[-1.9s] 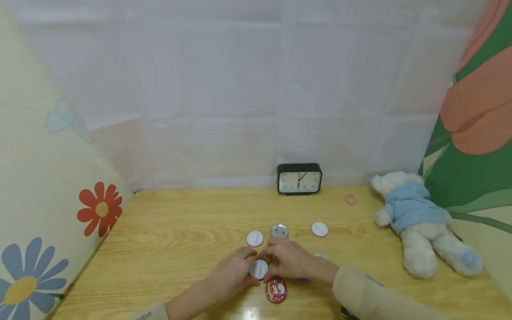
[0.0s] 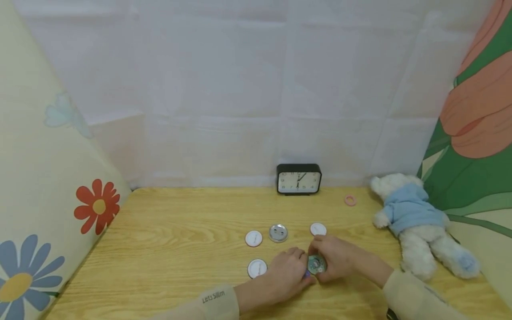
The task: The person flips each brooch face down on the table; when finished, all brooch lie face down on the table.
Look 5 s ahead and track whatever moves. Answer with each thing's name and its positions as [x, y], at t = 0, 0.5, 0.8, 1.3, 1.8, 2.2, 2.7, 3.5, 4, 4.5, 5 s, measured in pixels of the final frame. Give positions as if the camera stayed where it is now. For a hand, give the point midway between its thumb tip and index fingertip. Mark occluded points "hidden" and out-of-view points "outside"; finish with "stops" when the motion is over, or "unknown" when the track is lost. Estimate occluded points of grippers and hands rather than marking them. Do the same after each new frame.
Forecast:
green round brooch: [316, 264] [309, 250] [301, 245] [304, 262] [304, 259] [304, 261] [302, 250] [292, 234] [290, 224] [289, 220] [290, 217]
left hand: [293, 266] [289, 254] [289, 248] [284, 253] [281, 259] [281, 264] [284, 256] [277, 233] [274, 224] [272, 219] [274, 216]
right hand: [297, 263] [289, 248] [284, 244] [281, 242] [286, 256] [288, 260] [285, 250] [277, 233] [277, 225] [275, 217] [278, 214]

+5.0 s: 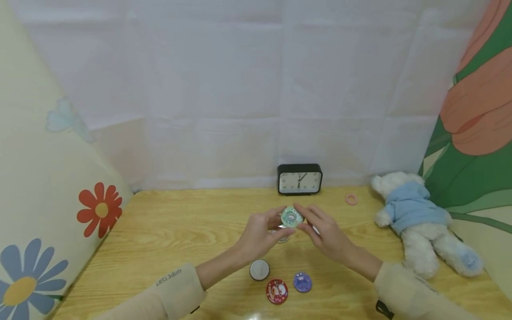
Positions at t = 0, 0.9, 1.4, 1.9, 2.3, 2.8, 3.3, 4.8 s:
green round brooch: [291, 217] [293, 223] [291, 228] [292, 240] [293, 249] [294, 259] stops
red round brooch: [277, 292] [277, 292] [277, 292] [277, 292] [277, 292] [277, 292] [277, 292] [274, 280]
left hand: [275, 217] [275, 222] [275, 228] [274, 241] [272, 241] [266, 245] [262, 257] [256, 275]
right hand: [278, 214] [281, 218] [277, 223] [275, 237] [277, 249] [279, 257] [272, 270] [258, 279]

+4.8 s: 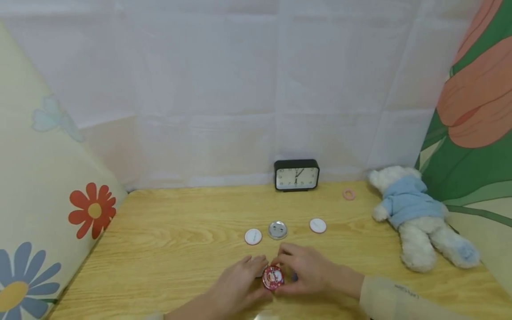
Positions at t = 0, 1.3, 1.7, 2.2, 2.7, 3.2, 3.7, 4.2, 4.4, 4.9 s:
red round brooch: [273, 278] [271, 249] [273, 245] [271, 253] [271, 272] [271, 289] stops
left hand: [254, 274] [252, 245] [254, 242] [254, 251] [255, 270] [255, 284] [262, 281] [279, 281] [282, 281] [284, 276]
right hand: [256, 277] [255, 245] [261, 244] [256, 246] [258, 270] [257, 286] [265, 279] [289, 271] [291, 277] [284, 278]

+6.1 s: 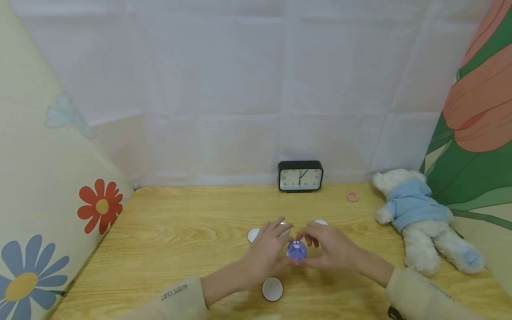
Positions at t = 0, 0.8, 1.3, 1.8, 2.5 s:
purple round brooch: [297, 251] [291, 234] [289, 231] [293, 233] [296, 247]
left hand: [278, 250] [272, 234] [272, 233] [275, 233] [278, 244]
right hand: [281, 250] [277, 233] [279, 230] [280, 231] [280, 244]

